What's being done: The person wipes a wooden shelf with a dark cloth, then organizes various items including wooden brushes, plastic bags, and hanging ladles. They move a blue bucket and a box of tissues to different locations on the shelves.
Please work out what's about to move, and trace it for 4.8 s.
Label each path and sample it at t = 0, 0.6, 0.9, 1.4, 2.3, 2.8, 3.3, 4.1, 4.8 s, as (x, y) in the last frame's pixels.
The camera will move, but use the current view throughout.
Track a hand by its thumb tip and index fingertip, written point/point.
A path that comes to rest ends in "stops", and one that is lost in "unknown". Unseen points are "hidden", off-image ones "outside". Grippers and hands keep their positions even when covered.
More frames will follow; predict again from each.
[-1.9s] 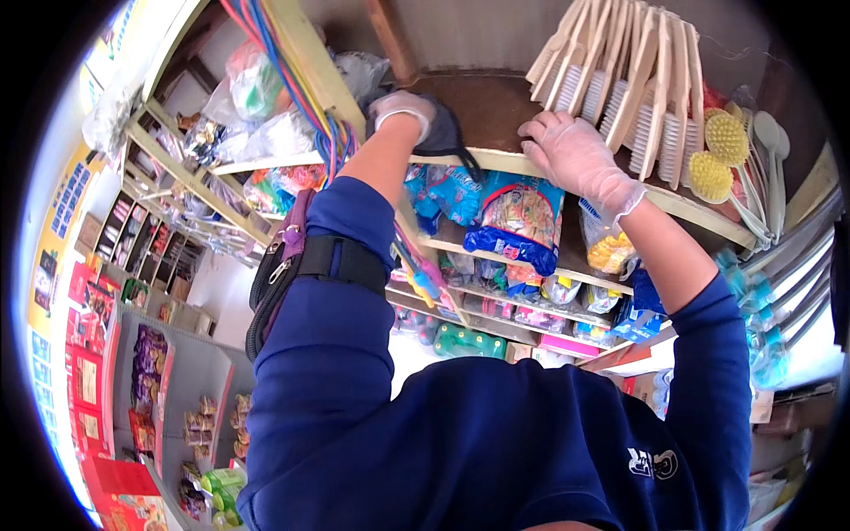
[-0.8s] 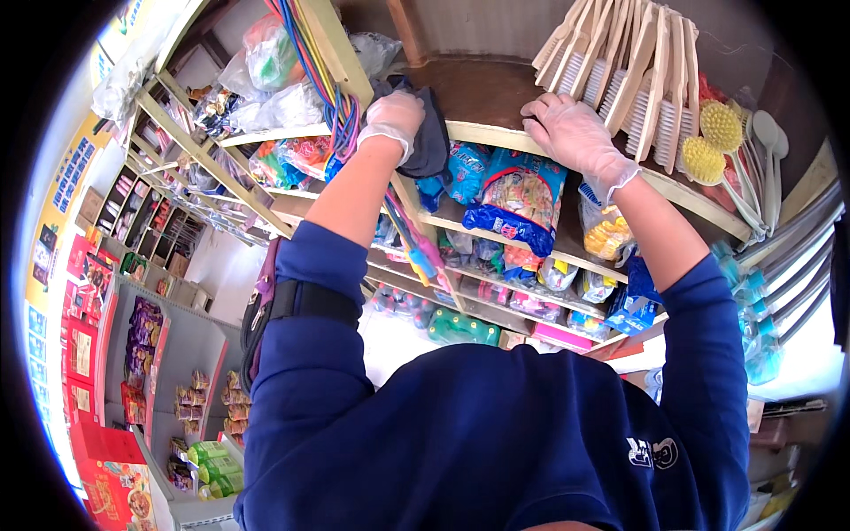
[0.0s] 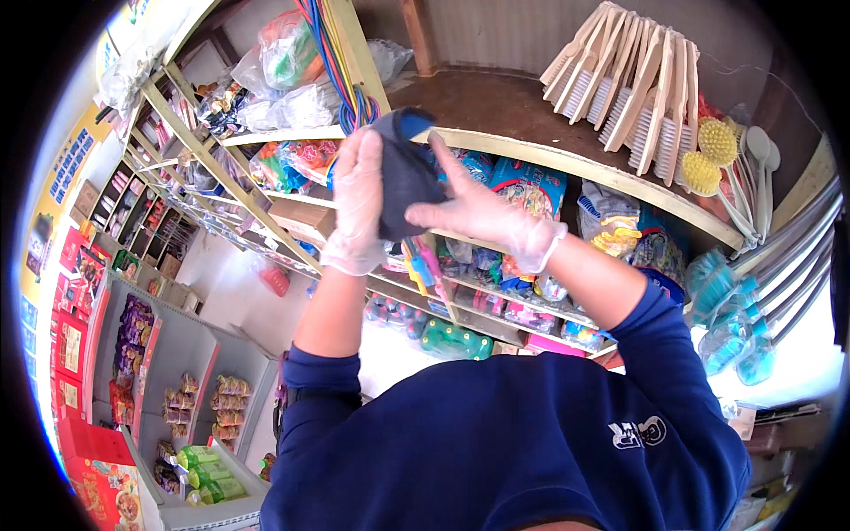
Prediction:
dark grey-blue cloth: (405, 173) (494, 71) (465, 88) (446, 75) hidden hidden hidden hidden hidden
left hand: (375, 135)/(390, 129) (436, 108)/(430, 86) (437, 99)/(429, 75) (442, 98)/(433, 72) (424, 112)/(406, 69) (425, 115)/(409, 69) (422, 116)/(407, 70) (424, 114)/(410, 68) (429, 103)/(419, 67)
right hand: (417, 202)/(434, 133) (465, 55)/(487, 41) (456, 90)/(466, 68) (431, 88)/(436, 84) (394, 99)/(398, 100) (393, 91)/(398, 92) (388, 86)/(395, 83) (393, 76)/(399, 75) (395, 107)/(384, 101)

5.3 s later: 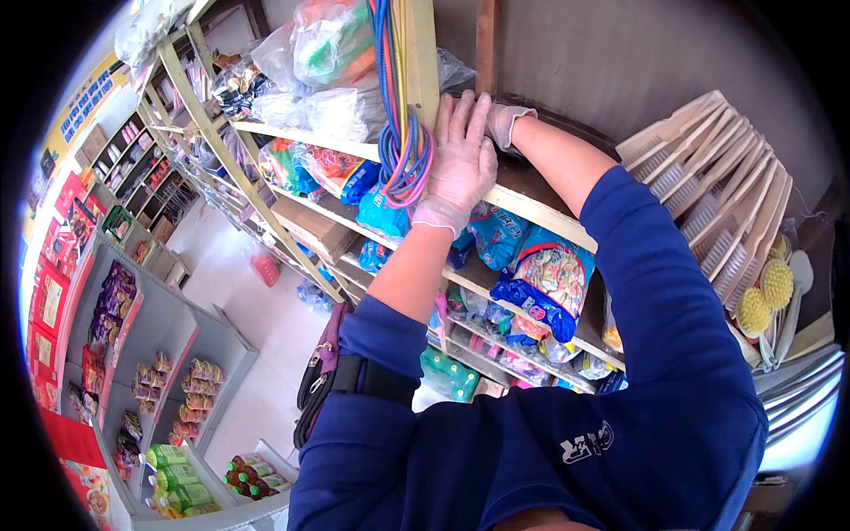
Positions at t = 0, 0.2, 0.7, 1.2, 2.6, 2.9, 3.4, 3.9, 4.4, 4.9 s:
dark grey-blue cloth: hidden (513, 149) (542, 164) (537, 155) hidden (524, 153) stops
left hand: (487, 142)/(483, 98) (493, 146)/(487, 100) (476, 127)/(465, 87) (504, 126)/(507, 107) (502, 145)/(493, 144) (499, 143)/(491, 144) (504, 146)/(498, 144) (507, 146)/(506, 142) (505, 140)/(505, 133) (504, 138)/(489, 92)
right hand: (453, 138)/(445, 123) (455, 150)/(448, 137) (465, 158)/(465, 142) (509, 133)/(509, 123) (448, 91)/(448, 86) (457, 97)/(458, 87) (454, 93)/(446, 90) (409, 122)/(392, 120) (439, 123)/(430, 120) (481, 156)/(472, 151)

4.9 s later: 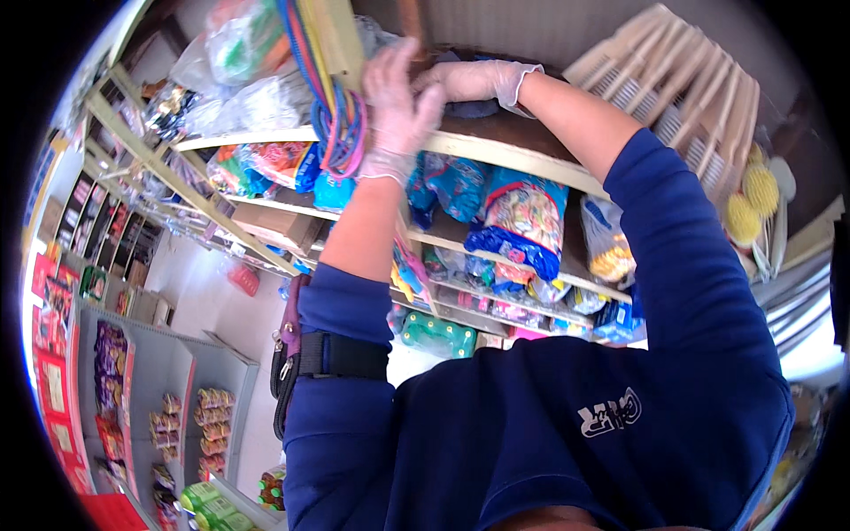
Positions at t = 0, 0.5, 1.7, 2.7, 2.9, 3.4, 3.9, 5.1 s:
dark grey-blue cloth: (467, 102) (541, 120) (640, 381) (643, 283) (638, 271) (618, 273) (517, 209) (584, 145)
bunch of wooden brushes: (677, 100) (677, 100) (669, 117) (649, 84) (645, 78) (598, 53) (476, 31) (460, 50)
left hand: (444, 84)/(419, 41) (431, 78)/(425, 50) (750, 102)/(739, 79) (703, 18)/(679, 7) outside outside outside outside
right hand: (425, 108)/(415, 106) (486, 134)/(485, 129) (623, 320)/(624, 293) (643, 158)/(697, 143) (631, 152)/(689, 134) (595, 128)/(656, 102) (475, 93)/(543, 57) (589, 50)/(592, 44)

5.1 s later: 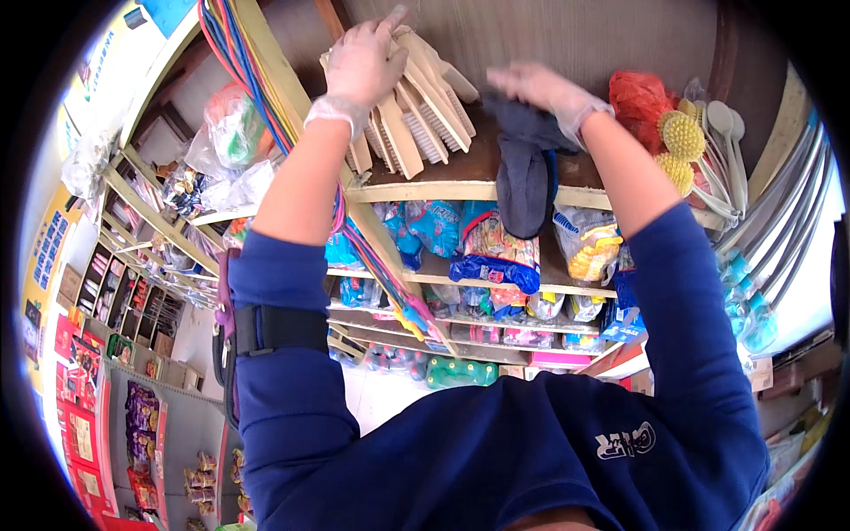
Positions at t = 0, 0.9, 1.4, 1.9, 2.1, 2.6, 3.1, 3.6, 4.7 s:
dark grey-blue cloth: (526, 162) (444, 113) (511, 147) stops
left hand: (421, 34)/(420, 11) (407, 39)/(395, 11) outside/(428, 2) (383, 4)/(395, 12) (368, 15)/(381, 22) (371, 34)/(381, 45) (380, 21)/(377, 38) (199, 107)/(218, 110) (296, 98)/(306, 74)
right hand: (509, 79)/(520, 70) (452, 101)/(463, 92) (528, 136)/(538, 125) (528, 138)/(538, 127) (526, 139)/(537, 127) (525, 137)/(536, 124) (524, 138)/(534, 125) (529, 138)/(540, 125) (526, 143)/(539, 130)

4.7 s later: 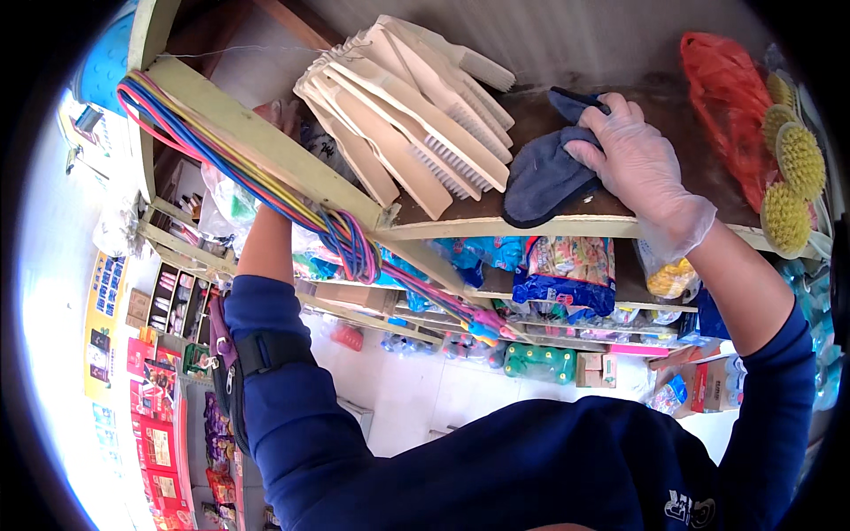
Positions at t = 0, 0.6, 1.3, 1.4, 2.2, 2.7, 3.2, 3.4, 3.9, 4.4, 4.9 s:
dark grey-blue cloth: (552, 170) (551, 169) (548, 170) (549, 169) (550, 169) (549, 170) (552, 170) (500, 196) stops
clear plastic bag of colorful brushes: (234, 192) (234, 192) (234, 192) (234, 192) (227, 198) (209, 209) (202, 225) (204, 234) (210, 240) (214, 276) (222, 355)
blue scrub brush: hidden hidden hidden hidden hidden (215, 149) (201, 148) (205, 154) (207, 153) (183, 195) (143, 272)
left hand: (297, 133)/(299, 105) (300, 124)/(294, 100) (308, 111)/(297, 88) (311, 103)/(300, 81) (252, 111)/(270, 98) (212, 166)/(209, 139) (195, 180)/(193, 148) (199, 187)/(197, 156) (202, 183)/(200, 150) (192, 218)/(175, 193) (158, 302)/(128, 282)
right hand: (577, 148)/(590, 125) (581, 146)/(593, 125) (582, 146)/(594, 126) (584, 146)/(595, 126) (584, 145)/(597, 125) (583, 144)/(595, 118) (586, 142)/(593, 115) (543, 121)/(535, 79) (238, 220)/(229, 193) (209, 204)/(220, 193) (178, 273)/(197, 249)

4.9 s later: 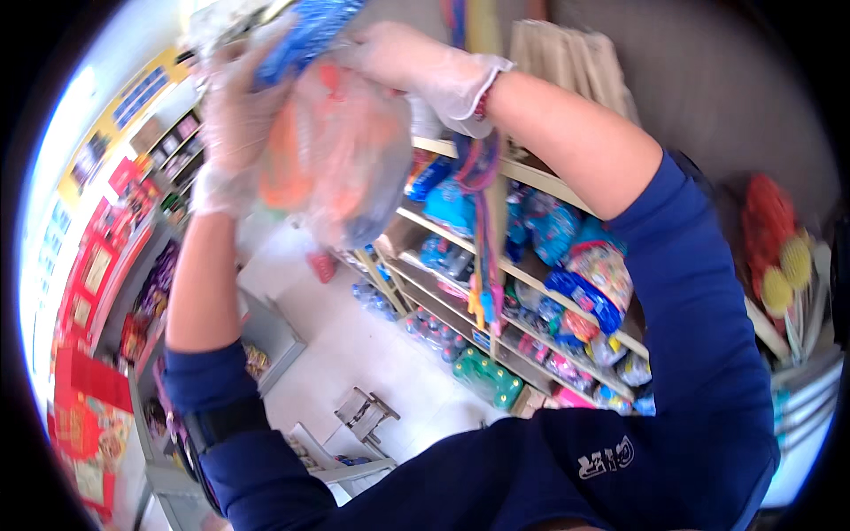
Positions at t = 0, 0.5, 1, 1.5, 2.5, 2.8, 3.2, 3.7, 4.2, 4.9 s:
clear plastic bag of colorful brushes: (332, 149) (634, 170) (723, 179) (721, 177) (694, 163) (697, 163) (714, 171) (705, 162) (726, 185) (712, 154)
blue scrub brush: (308, 33) outside (705, 55) (643, 43) (623, 1) (731, 45) (727, 87) (693, 108) (701, 139) (702, 116)
left hand: (289, 69)/(285, 28) outside (693, 87)/(686, 49) (642, 73)/(627, 51) (600, 14)/(594, 4) (692, 1)/(702, 16) (732, 65)/(717, 69) (674, 57)/(686, 59) (705, 107)/(698, 111) (692, 4)/(689, 15)
right hand: (327, 64)/(345, 65) outside/(642, 7) (725, 73)/(730, 68) (781, 91)/(767, 93) unknown

